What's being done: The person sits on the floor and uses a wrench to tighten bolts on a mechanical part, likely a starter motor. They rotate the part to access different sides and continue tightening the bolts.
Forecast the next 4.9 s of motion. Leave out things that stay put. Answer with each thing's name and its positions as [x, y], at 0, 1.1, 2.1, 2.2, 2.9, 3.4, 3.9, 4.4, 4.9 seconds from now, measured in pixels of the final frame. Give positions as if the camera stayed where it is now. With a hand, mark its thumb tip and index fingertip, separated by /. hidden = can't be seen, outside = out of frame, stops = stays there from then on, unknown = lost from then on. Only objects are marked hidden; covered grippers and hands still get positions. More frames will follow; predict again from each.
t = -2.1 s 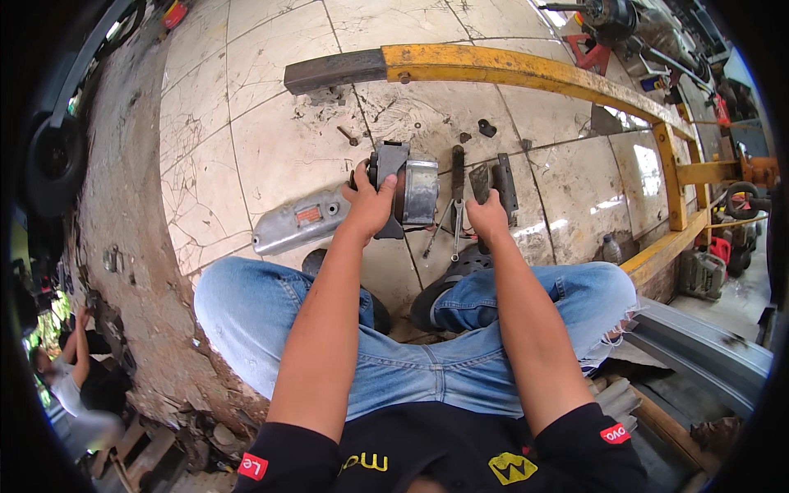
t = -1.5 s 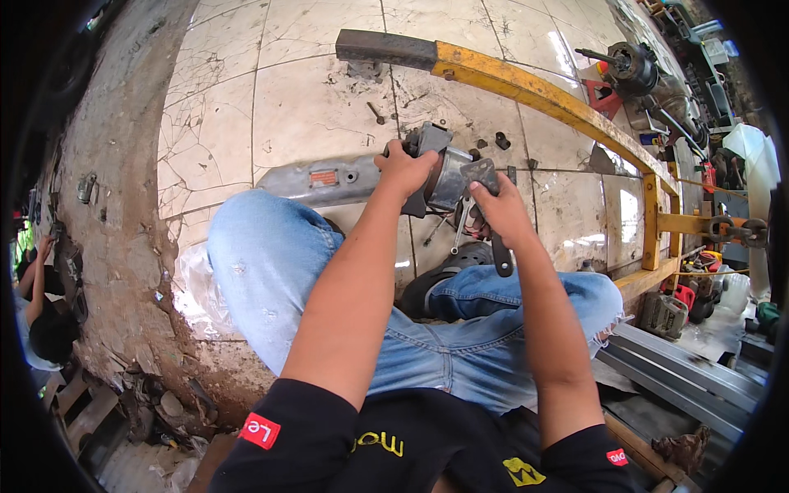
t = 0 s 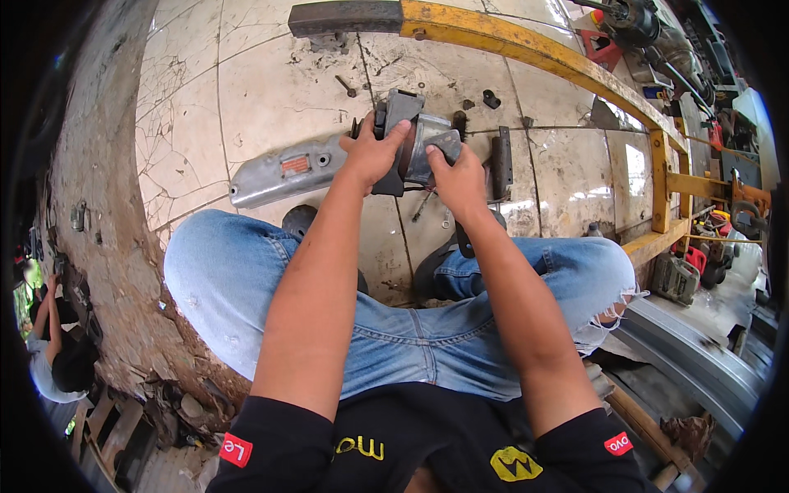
right hand: [429, 149]/[438, 155] [425, 151]/[432, 158] [431, 151]/[435, 159] [436, 154]/[439, 160] [429, 147]/[451, 137] [427, 147]/[448, 143] [431, 149]/[450, 144] [426, 150]/[447, 145] [426, 152]/[447, 150]

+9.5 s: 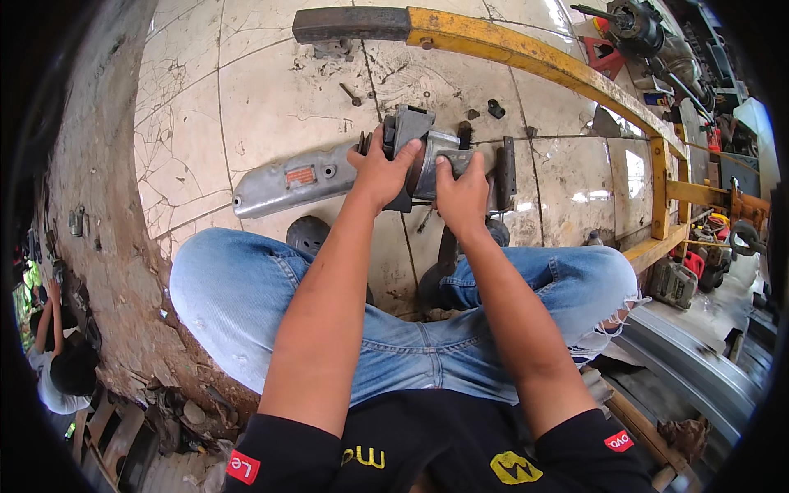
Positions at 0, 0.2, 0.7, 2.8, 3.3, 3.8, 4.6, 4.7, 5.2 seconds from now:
metal scraper with dark handle: [451, 203] [447, 201] [444, 204] [464, 205] [479, 218] stops
left hand: [420, 138]/[374, 128] [419, 137]/[375, 126] [419, 138]/[375, 126] [408, 135]/[387, 125] [413, 129]/[392, 118] stops
right hand: [440, 159]/[457, 161] [434, 160]/[453, 162] [437, 161]/[454, 163] [445, 164]/[463, 172] [465, 164]/[460, 172] [462, 167]/[452, 175] stops

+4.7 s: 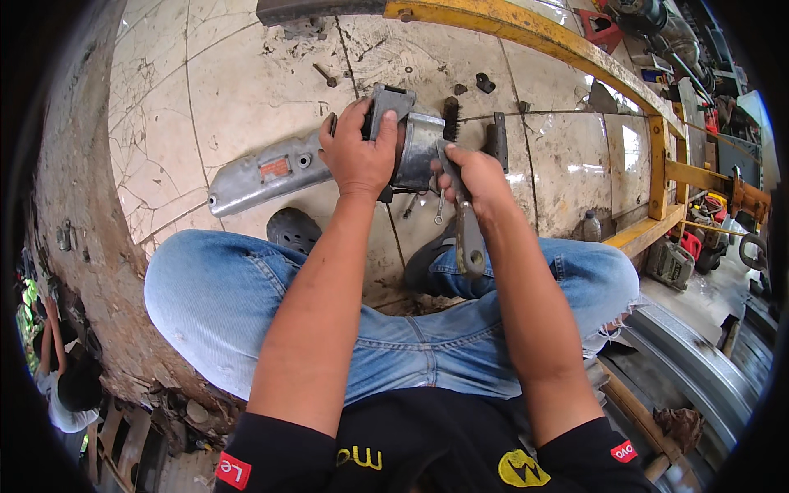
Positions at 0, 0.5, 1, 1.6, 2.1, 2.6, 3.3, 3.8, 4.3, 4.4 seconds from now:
metal scraper with dark handle: [464, 205] [463, 208] [452, 196] [443, 211] [439, 207] [457, 206] [460, 194] [452, 196] stops
right hand: [449, 148]/[436, 158] [449, 151]/[437, 163] [446, 139]/[434, 152] [440, 153]/[428, 163] [440, 146]/[428, 155] [451, 145]/[441, 154] [446, 139]/[461, 150] [439, 138]/[447, 155] [452, 143]/[457, 158] [452, 143]/[458, 157]

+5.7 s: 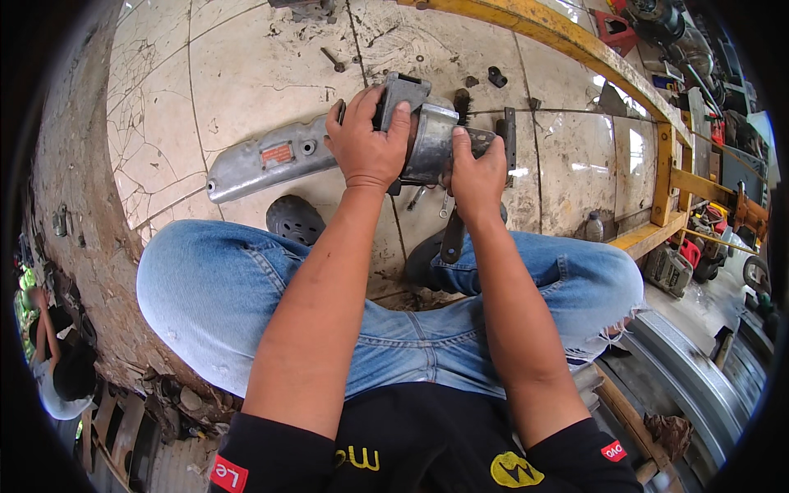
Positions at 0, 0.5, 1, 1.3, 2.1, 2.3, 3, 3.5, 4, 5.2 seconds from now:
metal scraper with dark handle: [462, 191] [461, 195] [463, 194] [463, 195] [461, 197] [461, 195] [448, 200] [447, 200] stops

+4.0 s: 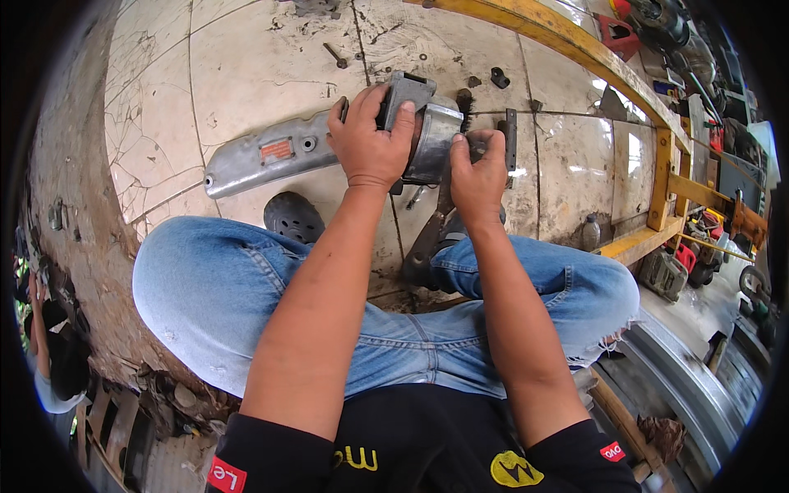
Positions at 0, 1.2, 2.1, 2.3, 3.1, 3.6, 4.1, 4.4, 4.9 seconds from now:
metal scraper with dark handle: [445, 201] [443, 198] [439, 182] [441, 193] [437, 187] [442, 192] [438, 187] [436, 185] [441, 194]
right hand: [458, 137]/[472, 135] [456, 139]/[470, 136] [455, 118]/[470, 119] [456, 132]/[470, 132] [452, 126]/[466, 125] [457, 130]/[471, 130] [451, 128]/[465, 127] [451, 125]/[465, 123] [457, 131]/[470, 130]

